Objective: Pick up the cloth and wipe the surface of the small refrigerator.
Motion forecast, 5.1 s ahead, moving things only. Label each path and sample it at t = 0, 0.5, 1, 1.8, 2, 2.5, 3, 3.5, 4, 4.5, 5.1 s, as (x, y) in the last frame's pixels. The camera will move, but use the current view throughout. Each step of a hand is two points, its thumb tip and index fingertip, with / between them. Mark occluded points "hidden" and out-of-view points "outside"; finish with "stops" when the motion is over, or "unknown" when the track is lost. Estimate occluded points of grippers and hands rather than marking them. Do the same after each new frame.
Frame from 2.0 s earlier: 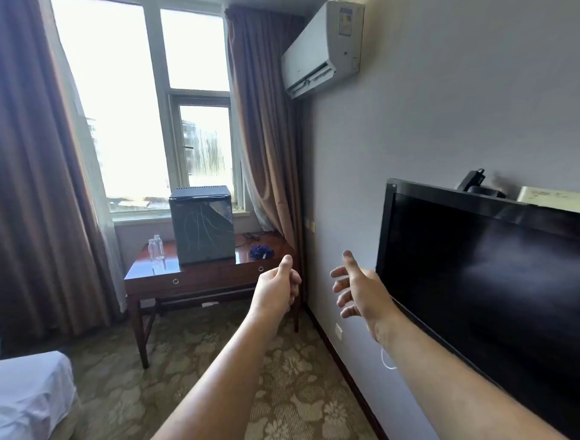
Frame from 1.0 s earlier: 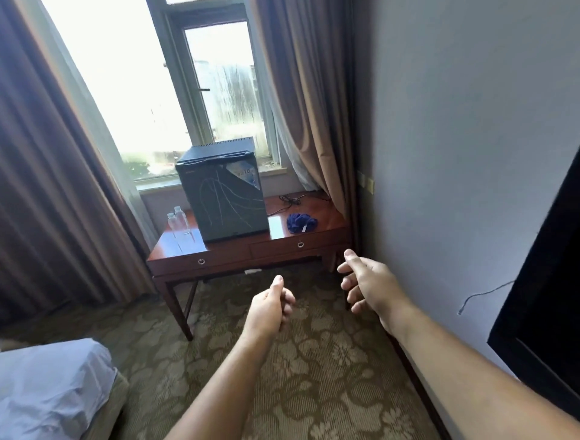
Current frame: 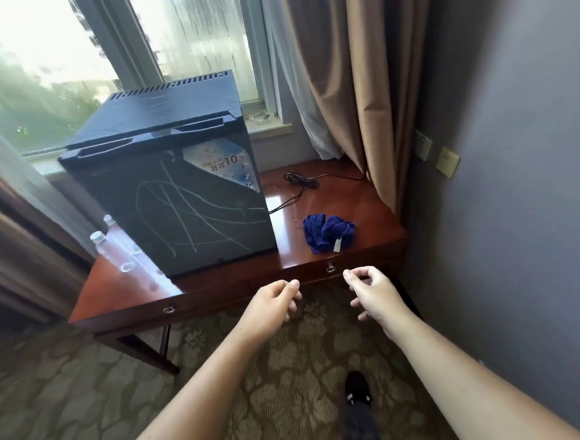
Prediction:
dark blue cloth: (327, 232) (326, 227) (330, 237) (301, 54) (245, 40) (215, 97) (222, 97) (217, 80) (208, 98) (156, 115) (123, 112)
left hand: (296, 282)/(301, 301) (322, 218)/(310, 213) (332, 226)/(317, 217) (294, 57)/(288, 27) (235, 42)/(223, 14) (202, 102)/(192, 64) (212, 91)/(214, 75) (210, 79)/(212, 70) (191, 99)/(197, 93) (130, 119)/(141, 104) (101, 116)/(111, 102)
right hand: (347, 270)/(348, 274) (337, 220)/(350, 213) (334, 228)/(339, 229) (306, 62)/(309, 59) (243, 46)/(250, 38) (210, 95)/(205, 57) (211, 91)/(210, 70) (212, 77)/(211, 70) (192, 98)/(190, 88) (127, 117)/(128, 102) (100, 116)/(98, 106)

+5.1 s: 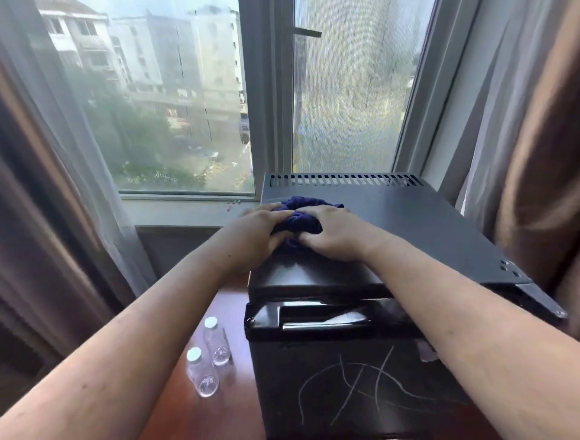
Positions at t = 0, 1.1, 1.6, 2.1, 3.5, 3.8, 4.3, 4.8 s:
dark blue cloth: (300, 218) (427, 189) (413, 199) (330, 215) (399, 173) (410, 187) (367, 271) (332, 298)
left hand: (287, 231)/(301, 210) (420, 197)/(420, 189) (400, 212)/(405, 199) (320, 227)/(335, 207) (390, 174)/(399, 171) (397, 194)/(406, 191) (355, 297)/(364, 267) (331, 328)/(337, 286)
right hand: (294, 236)/(286, 214) (430, 197)/(420, 184) (405, 213)/(397, 202) (328, 226)/(327, 209) (400, 177)/(398, 166) (409, 198)/(409, 185) (364, 292)/(365, 254) (340, 319)/(338, 282)

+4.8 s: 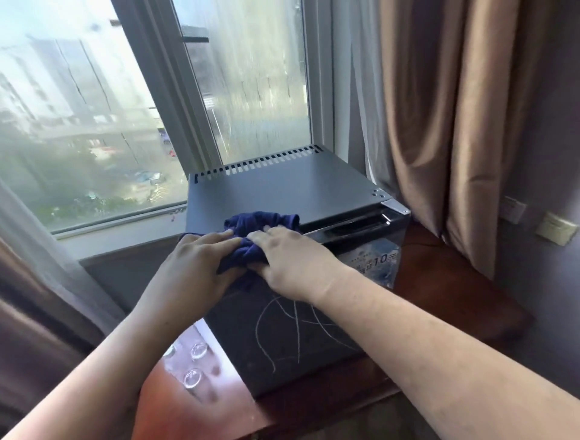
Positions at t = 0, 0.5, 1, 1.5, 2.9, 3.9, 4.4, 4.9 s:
dark blue cloth: (247, 247) (372, 203) (327, 218) (241, 258) (346, 295) (325, 342) (358, 324) (376, 319)
left hand: (250, 267)/(251, 238) (368, 215)/(367, 187) (315, 239)/(316, 207) (234, 298)/(233, 254) (322, 311)/(327, 281) (306, 366)/(312, 337) (355, 324)/(352, 320) (356, 321)/(363, 319)
right hand: (255, 259)/(252, 236) (380, 219)/(366, 191) (326, 234)/(315, 201) (258, 292)/(246, 245) (332, 326)/(336, 303) (326, 348)/(324, 343) (372, 317)/(376, 312) (384, 316)/(382, 313)

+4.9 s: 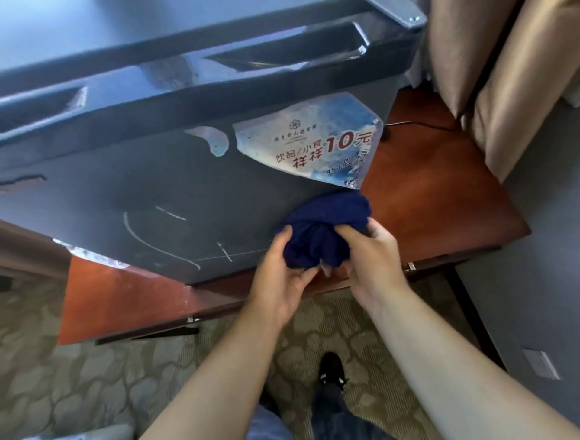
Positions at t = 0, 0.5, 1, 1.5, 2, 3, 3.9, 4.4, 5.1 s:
dark blue cloth: (324, 227) (144, 237) (121, 253) (207, 285) (275, 255) (197, 238) (352, 235) (197, 265) (55, 222)
left hand: (294, 228)/(307, 224) (89, 247)/(117, 234) (74, 257)/(108, 239) (181, 285)/(183, 281) (248, 255)/(250, 253) (194, 262)/(171, 250) (341, 245)/(335, 243) (177, 271)/(163, 268) (42, 252)/(18, 229)
right hand: (335, 225)/(336, 219) (147, 235)/(155, 226) (129, 252)/(134, 241) (220, 281)/(223, 274) (298, 253)/(300, 243) (218, 239)/(234, 227) (363, 222)/(365, 210) (219, 265)/(221, 248) (90, 214)/(99, 204)

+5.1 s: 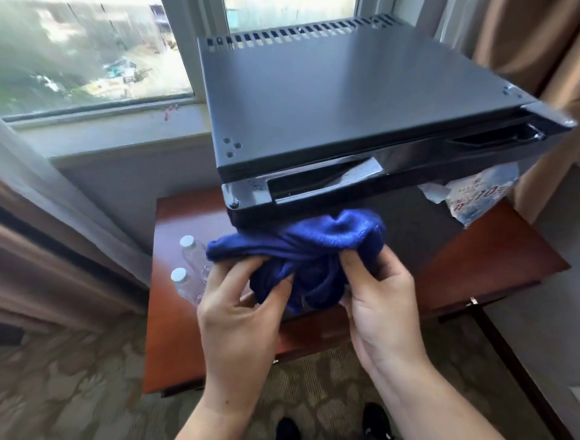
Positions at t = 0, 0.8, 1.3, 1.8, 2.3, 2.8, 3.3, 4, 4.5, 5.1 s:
dark blue cloth: (304, 254) (426, 255) (454, 263) (442, 271) (458, 241) (517, 158) (559, 132) (524, 141) (492, 104) (420, 67)
left hand: (286, 279)/(277, 260) (428, 258)/(412, 243) (453, 265)/(455, 258) (428, 273)/(423, 273) (447, 256)/(450, 248) (570, 168)/(527, 154) outside (535, 138)/(513, 120) (518, 93)/(497, 80) (432, 55)/(418, 45)
right hand: (338, 247)/(336, 240) (450, 247)/(438, 242) (465, 249)/(458, 245) (458, 260)/(447, 253) (475, 236)/(451, 230) (511, 159)/(482, 154) (535, 128)/(508, 122) (529, 173)/(515, 122) (483, 127)/(473, 98) (422, 80)/(412, 67)

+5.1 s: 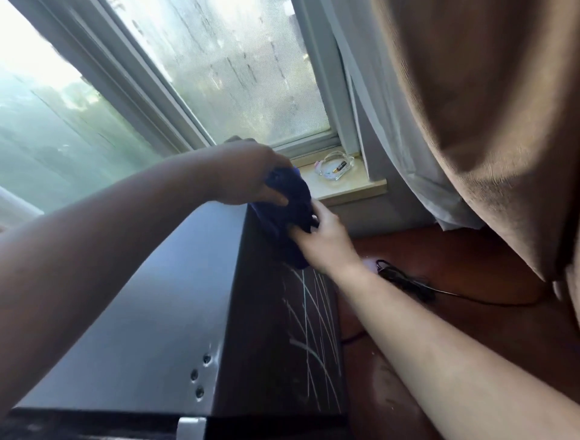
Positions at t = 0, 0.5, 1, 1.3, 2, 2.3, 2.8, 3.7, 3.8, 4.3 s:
dark blue cloth: (286, 210) (317, 379) outside outside (341, 363) (347, 363) (313, 322) (289, 304) (295, 266) (344, 339)
left hand: (286, 202)/(287, 179) (313, 405)/(316, 366) outside outside (348, 396)/(352, 394) (354, 390)/(358, 386) (352, 396)/(326, 368) (344, 368)/(345, 339) (335, 319)/(337, 300) (355, 373)/(360, 365)
right hand: (289, 227)/(286, 204) (323, 413)/(323, 357) outside/(344, 417) outside/(341, 432) (341, 377)/(335, 350) (345, 370)/(341, 348) (311, 330)/(309, 305) (286, 307)/(281, 276) (291, 270)/(287, 247) (342, 343)/(336, 334)

